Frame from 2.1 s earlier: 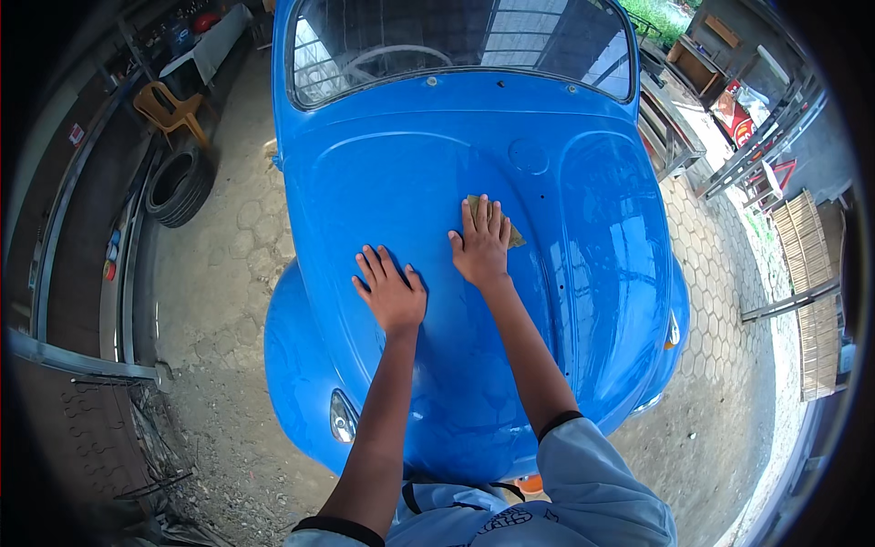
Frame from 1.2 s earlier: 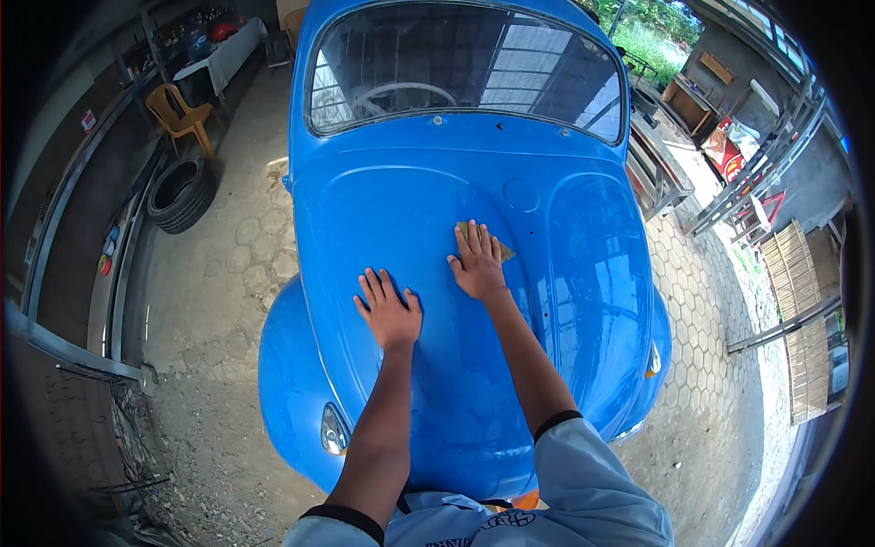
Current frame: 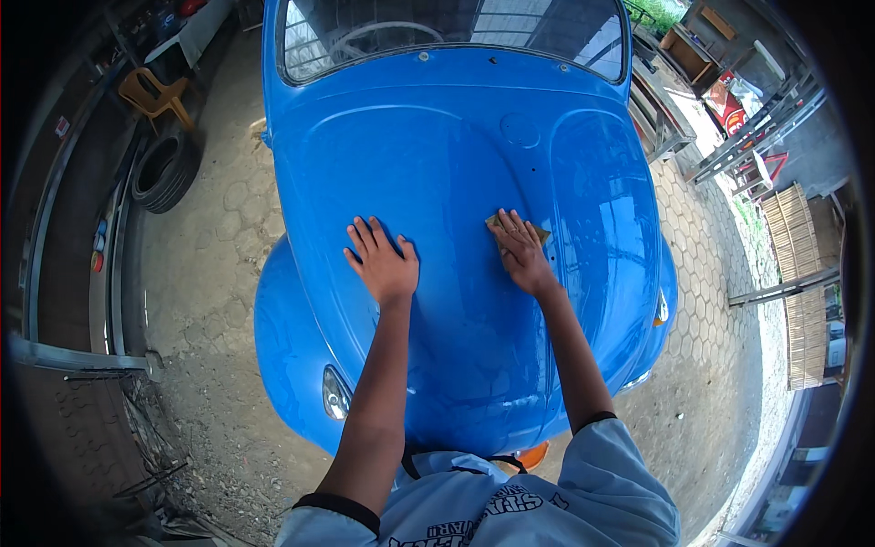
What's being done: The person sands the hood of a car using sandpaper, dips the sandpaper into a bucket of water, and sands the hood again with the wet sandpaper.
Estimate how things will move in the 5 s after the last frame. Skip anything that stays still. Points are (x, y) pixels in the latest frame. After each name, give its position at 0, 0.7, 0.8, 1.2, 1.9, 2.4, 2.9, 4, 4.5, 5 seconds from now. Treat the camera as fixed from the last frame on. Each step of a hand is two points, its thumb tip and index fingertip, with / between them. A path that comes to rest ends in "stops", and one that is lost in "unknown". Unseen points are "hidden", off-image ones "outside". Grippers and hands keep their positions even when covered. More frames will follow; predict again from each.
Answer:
olive-tan sandpaper sheet: (517, 237) (486, 257) (495, 280) (483, 205) (499, 219) (430, 181) (417, 155) (475, 174) (492, 198) (505, 235)
right hand: (509, 248)/(493, 220) (467, 282)/(460, 244) (482, 300)/(469, 265) (470, 221)/(455, 192) (471, 239)/(479, 201) (408, 208)/(402, 174) (390, 180)/(392, 146) (442, 194)/(446, 160) (460, 217)/(465, 181) (483, 255)/(481, 221)

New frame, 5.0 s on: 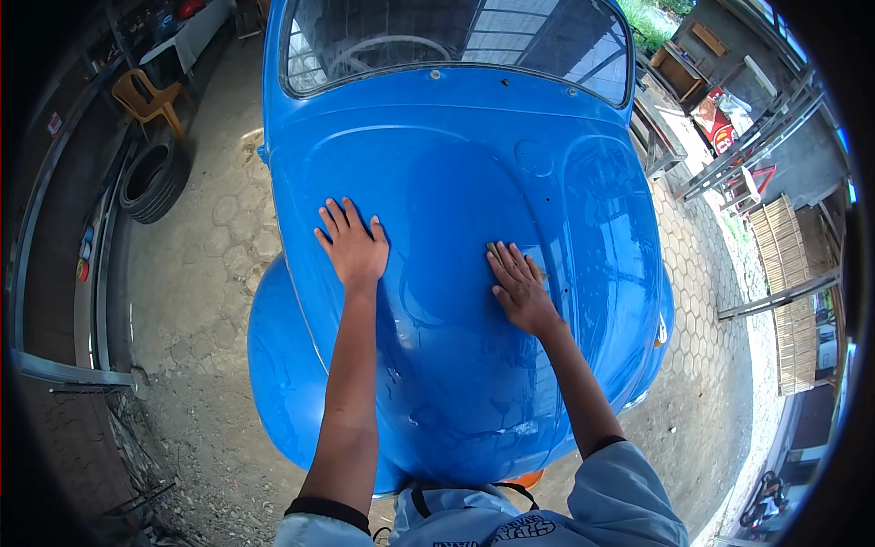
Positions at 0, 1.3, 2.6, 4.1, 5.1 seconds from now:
olive-tan sandpaper sheet: (517, 268) (515, 302) (466, 336) (443, 353) (451, 384)
left hand: (371, 218)/(342, 199) (398, 372)/(383, 344) (459, 341)/(448, 335) (457, 338)/(440, 306) (477, 371)/(461, 344)
right hand: (494, 288)/(493, 253) (502, 298)/(503, 267) (512, 344)/(522, 306) (511, 341)/(523, 303) (574, 325)/(582, 294)

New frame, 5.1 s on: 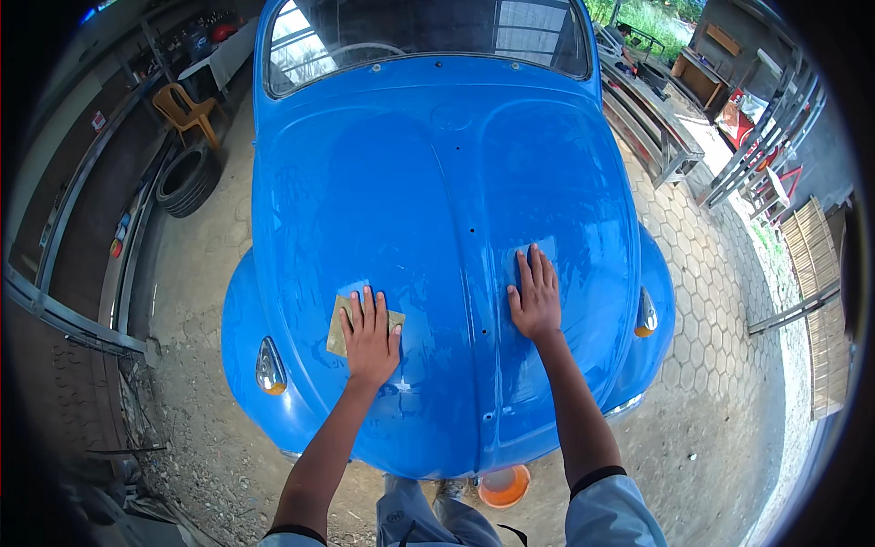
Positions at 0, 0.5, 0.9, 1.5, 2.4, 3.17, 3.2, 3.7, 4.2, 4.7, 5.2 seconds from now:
olive-tan sandpaper sheet: (365, 328) (358, 277) (362, 289) (377, 317) (364, 312) (351, 289) (351, 289) (370, 321) (372, 285) (407, 316) (404, 238)
left hand: (395, 322)/(379, 289) (386, 261)/(370, 230) (393, 287)/(361, 260) (384, 300)/(354, 270) (378, 283)/(363, 250) (379, 275)/(357, 243) (379, 275)/(357, 243) (400, 313)/(375, 281) (399, 267)/(376, 237) (438, 311)/(419, 278) (437, 224)/(418, 195)

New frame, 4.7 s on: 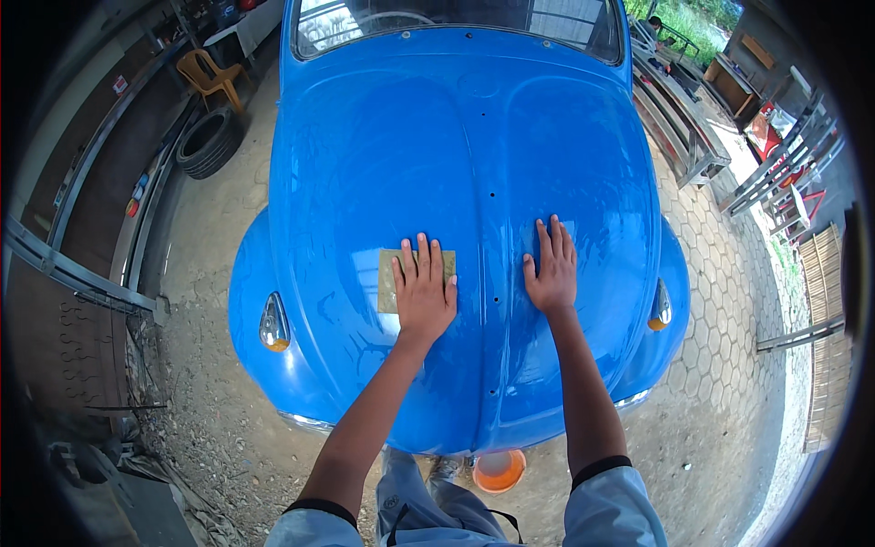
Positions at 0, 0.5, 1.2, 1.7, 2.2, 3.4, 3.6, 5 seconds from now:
olive-tan sandpaper sheet: (417, 282) (420, 203) (448, 307) (436, 249) (414, 320) (407, 292) (407, 292) (398, 305)
left hand: (448, 278)/(432, 242) (454, 190)/(437, 160) (483, 306)/(475, 271) (471, 247)/(464, 213) (449, 323)/(445, 288) (436, 333)/(412, 299) unknown

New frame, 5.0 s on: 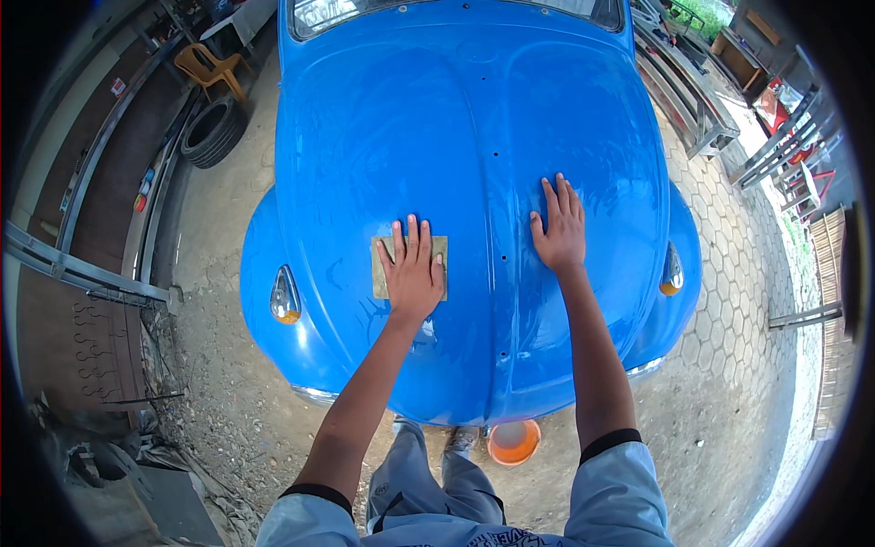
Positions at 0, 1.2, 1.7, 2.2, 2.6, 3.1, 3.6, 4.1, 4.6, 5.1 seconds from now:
olive-tan sandpaper sheet: (409, 268) (369, 272) (368, 213) (377, 217) (390, 252) (394, 219) (397, 188) (398, 191) stops
left hand: (435, 256)/(423, 220) (392, 253)/(372, 225) (390, 192)/(371, 167) (406, 196)/(382, 172) (424, 234)/(402, 204) unknown

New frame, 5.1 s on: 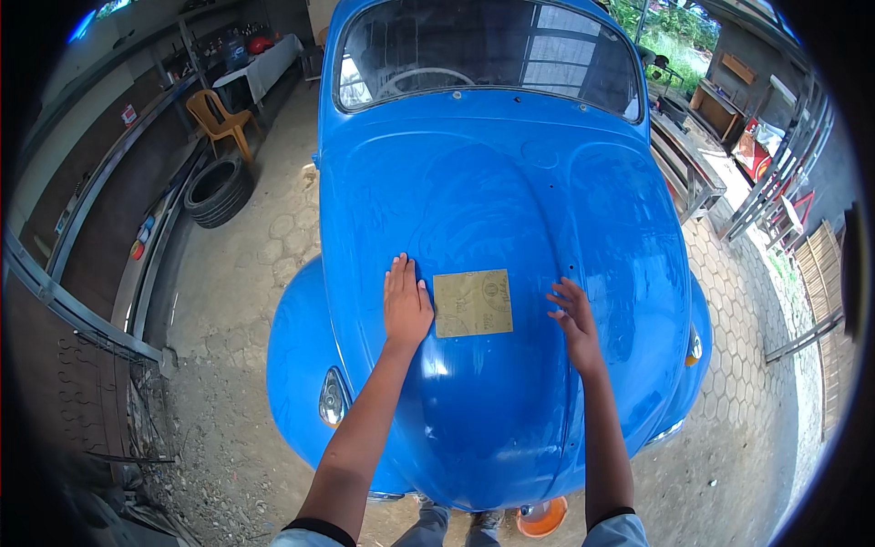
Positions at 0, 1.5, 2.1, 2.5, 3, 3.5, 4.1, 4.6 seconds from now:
olive-tan sandpaper sheet: (473, 302) (474, 283) (463, 262) (474, 270) (495, 260) (493, 255) (480, 246) (484, 252)
left hand: (425, 284)/(412, 259) (400, 265)/(379, 237) unknown
right hand: (560, 313)/(566, 280) (478, 270)/(482, 244) (479, 258)/(486, 221) (506, 261)/(520, 245) (532, 261)/(537, 222) (470, 279)/(478, 242) (460, 312)/(464, 273) (456, 241)/(466, 207)

